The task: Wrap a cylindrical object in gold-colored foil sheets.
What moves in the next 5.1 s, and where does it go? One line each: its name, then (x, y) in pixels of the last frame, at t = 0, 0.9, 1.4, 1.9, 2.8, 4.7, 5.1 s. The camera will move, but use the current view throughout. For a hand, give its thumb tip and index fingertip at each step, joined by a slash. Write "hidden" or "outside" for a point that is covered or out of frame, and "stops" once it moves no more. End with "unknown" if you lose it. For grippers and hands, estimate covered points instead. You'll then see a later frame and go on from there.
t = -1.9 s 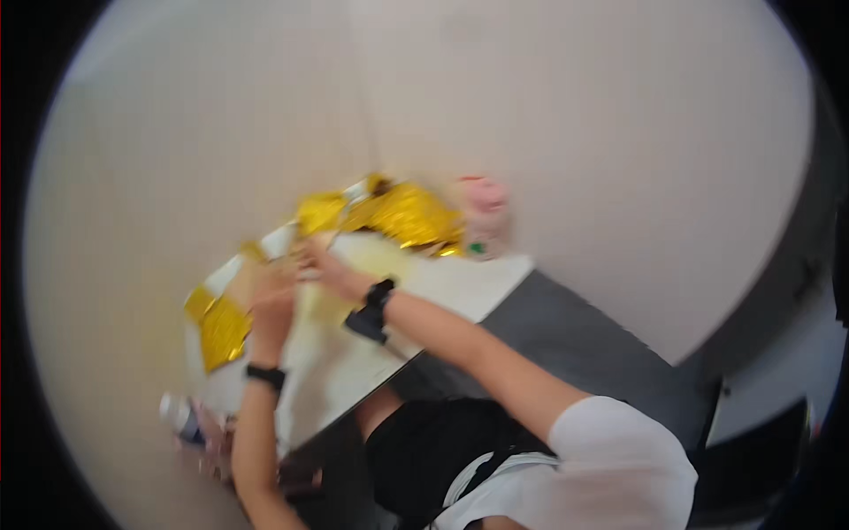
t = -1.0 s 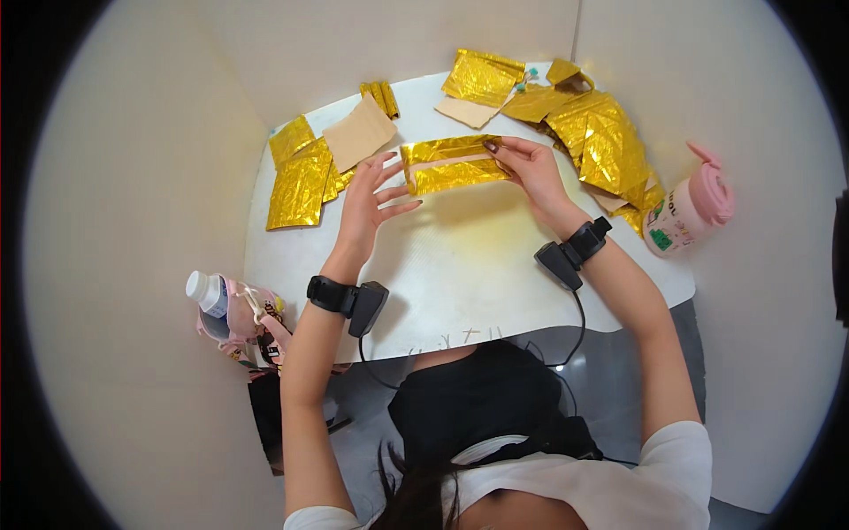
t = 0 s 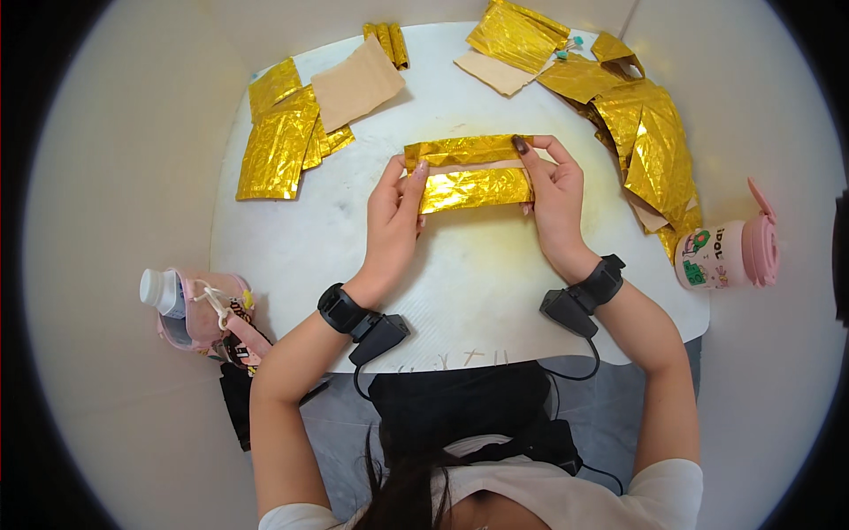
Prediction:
folded gold foil sheet: (470, 174) (456, 180) (475, 181) (468, 175) (462, 174) (451, 173) (450, 182)
left hand: (424, 167)/(434, 168) (393, 159)/(422, 174) (390, 164)/(417, 151) (403, 166)/(419, 158) (406, 164)/(414, 144) (415, 170)/(420, 152) (416, 177)/(423, 165)
right hand: (525, 146)/(518, 148) (515, 160)/(498, 148) (531, 158)/(514, 140) (532, 157)/(517, 150) (517, 166)/(504, 154) (506, 173)/(491, 155) (510, 182)/(494, 170)

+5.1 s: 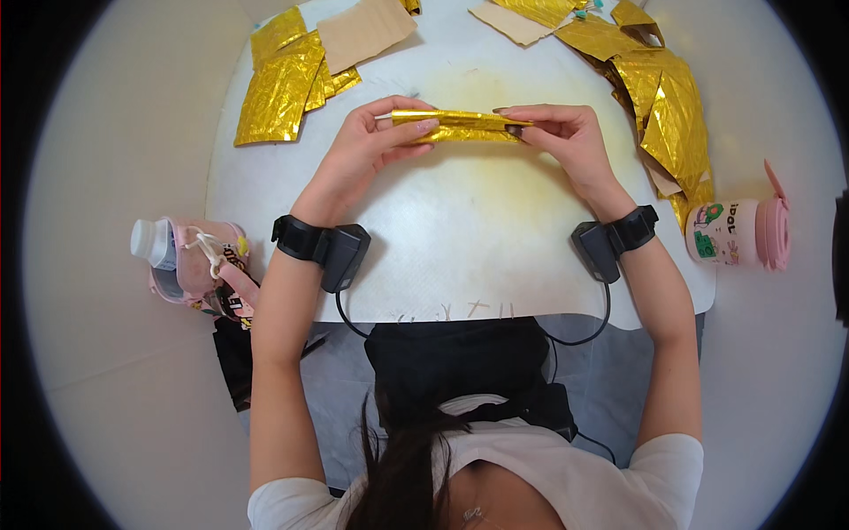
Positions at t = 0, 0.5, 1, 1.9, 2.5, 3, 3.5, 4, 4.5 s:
folded gold foil sheet: (460, 126) (464, 155) (469, 154) (459, 155) (455, 161) (454, 161) (454, 152) (459, 164) (470, 163)
left hand: (425, 118)/(433, 107) (471, 173)/(483, 156) (463, 151)/(492, 162) (464, 155)/(476, 146) (459, 174)/(460, 143) (448, 179)/(456, 143) (457, 169)/(462, 119) (465, 170)/(479, 119) (469, 172)/(492, 115)
right hand: (523, 131)/(507, 117) (508, 150)/(493, 118) (514, 153)/(514, 127) (519, 146)/(511, 124) (520, 141)/(503, 121) (520, 143)/(500, 121) (512, 150)/(496, 116) (516, 152)/(508, 129) (515, 157)/(509, 138)

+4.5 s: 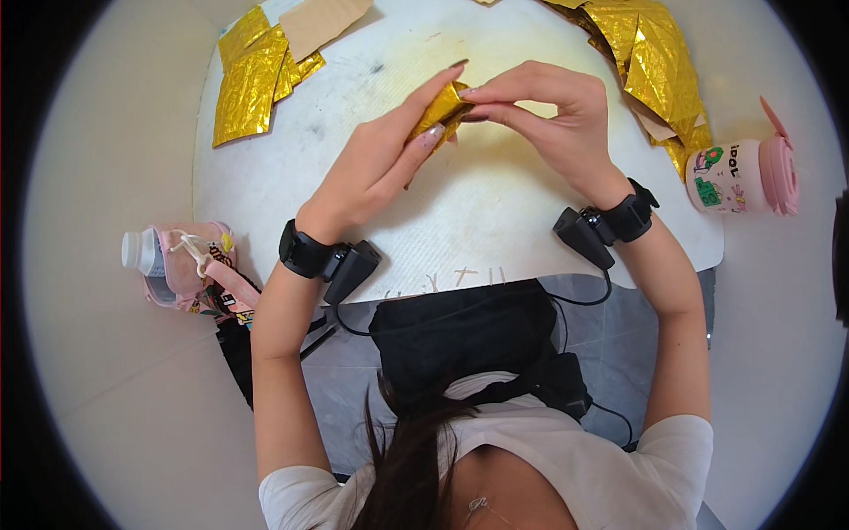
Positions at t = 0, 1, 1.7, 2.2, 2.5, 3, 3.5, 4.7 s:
folded gold foil sheet: (434, 123) (443, 157) (440, 162) (473, 98) (478, 76) (458, 67) (458, 64) (427, 61)
left hand: (435, 132)/(452, 71) (450, 130)/(475, 82) (447, 124)/(476, 100) (421, 115)/(407, 80) (423, 121)/(392, 99) (400, 111)/(394, 94) (391, 96)/(364, 85) (348, 76)/(340, 68)
right hand: (481, 110)/(470, 91) (477, 104)/(481, 90) (475, 105)/(471, 98) (532, 60)/(529, 59) (561, 56)/(558, 56) (545, 62)/(540, 55) (551, 65)/(548, 64) (520, 75)/(519, 66)

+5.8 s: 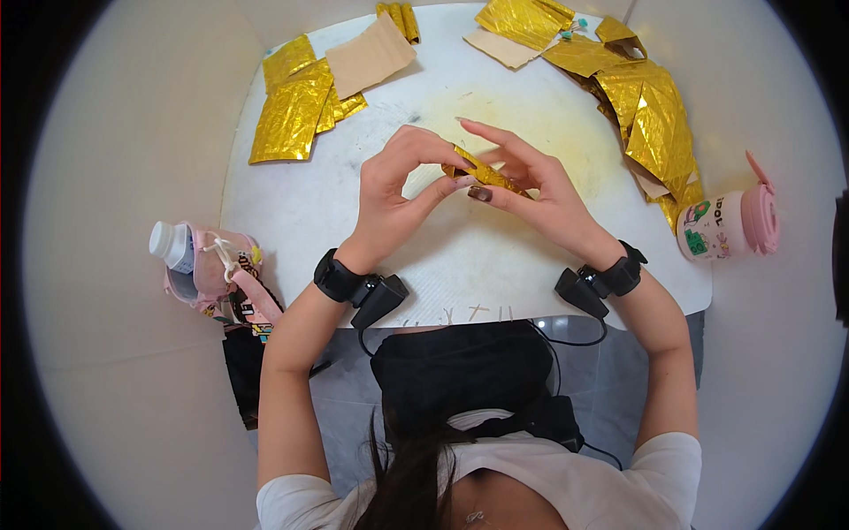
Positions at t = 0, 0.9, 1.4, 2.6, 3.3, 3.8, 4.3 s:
folded gold foil sheet: (483, 172) (483, 229) (478, 206) (471, 236) (481, 222) (527, 150) (520, 142)
left hand: (456, 177)/(455, 161) (458, 177)/(460, 155) (459, 154)/(475, 140) (493, 222)/(441, 127) (500, 200)/(472, 103) (529, 139)/(490, 117) (515, 147)/(507, 95)
right hand: (481, 200)/(467, 136) (484, 198)/(462, 144) (491, 181)/(503, 145) (500, 166)/(467, 143) (508, 157)/(502, 159) (551, 125)/(553, 122) (530, 132)/(530, 111)

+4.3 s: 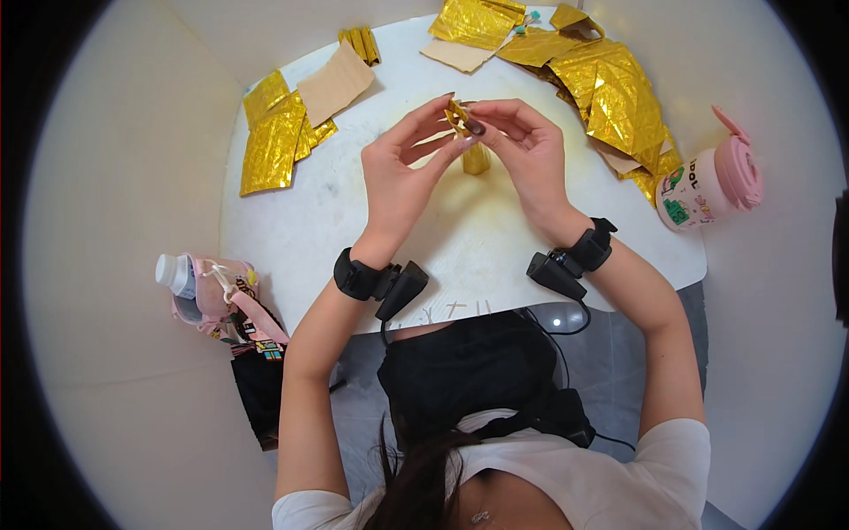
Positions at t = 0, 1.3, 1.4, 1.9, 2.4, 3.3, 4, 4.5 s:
folded gold foil sheet: (470, 140) (451, 119) (451, 117) (433, 109) (428, 104) (432, 98) (443, 107) (449, 116)
left hand: (466, 147)/(452, 99) (424, 136)/(424, 121) (409, 132)/(405, 119) (386, 127)/(371, 127) (375, 119)/(365, 120) (387, 124)/(389, 120) (404, 126)/(396, 106) (414, 136)/(423, 116)
right hand: (476, 129)/(475, 109) (473, 155)/(458, 136) (480, 142)/(466, 114) (483, 134)/(488, 113) (493, 122)/(479, 110) (489, 114)/(479, 105) (500, 109)/(490, 90) (501, 107)/(494, 93)

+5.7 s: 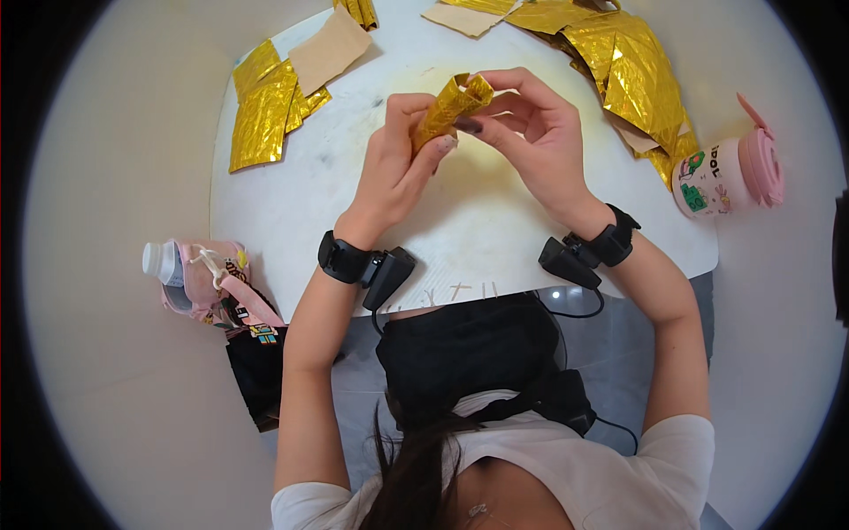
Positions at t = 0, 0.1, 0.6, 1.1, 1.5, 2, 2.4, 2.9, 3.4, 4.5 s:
folded gold foil sheet: (444, 113) (446, 114) (441, 117) (444, 133) (443, 158) (444, 156) (449, 146) (460, 129) (456, 120) (463, 145)
left hand: (447, 136)/(432, 106) (448, 128)/(440, 102) (446, 129)/(445, 89) (468, 160)/(456, 112) (433, 131)/(490, 125) (446, 126)/(482, 94) (465, 129)/(467, 69) (477, 139)/(480, 80) (460, 123)/(470, 74) (470, 141)/(487, 156)
right hand: (472, 124)/(473, 82) (475, 122)/(475, 85) (479, 123)/(469, 103) (483, 136)/(472, 110) (484, 114)/(475, 95) (480, 121)/(478, 105) (484, 109)/(484, 99) (484, 103)/(485, 107) (485, 105)/(481, 92) (497, 88)/(478, 78)

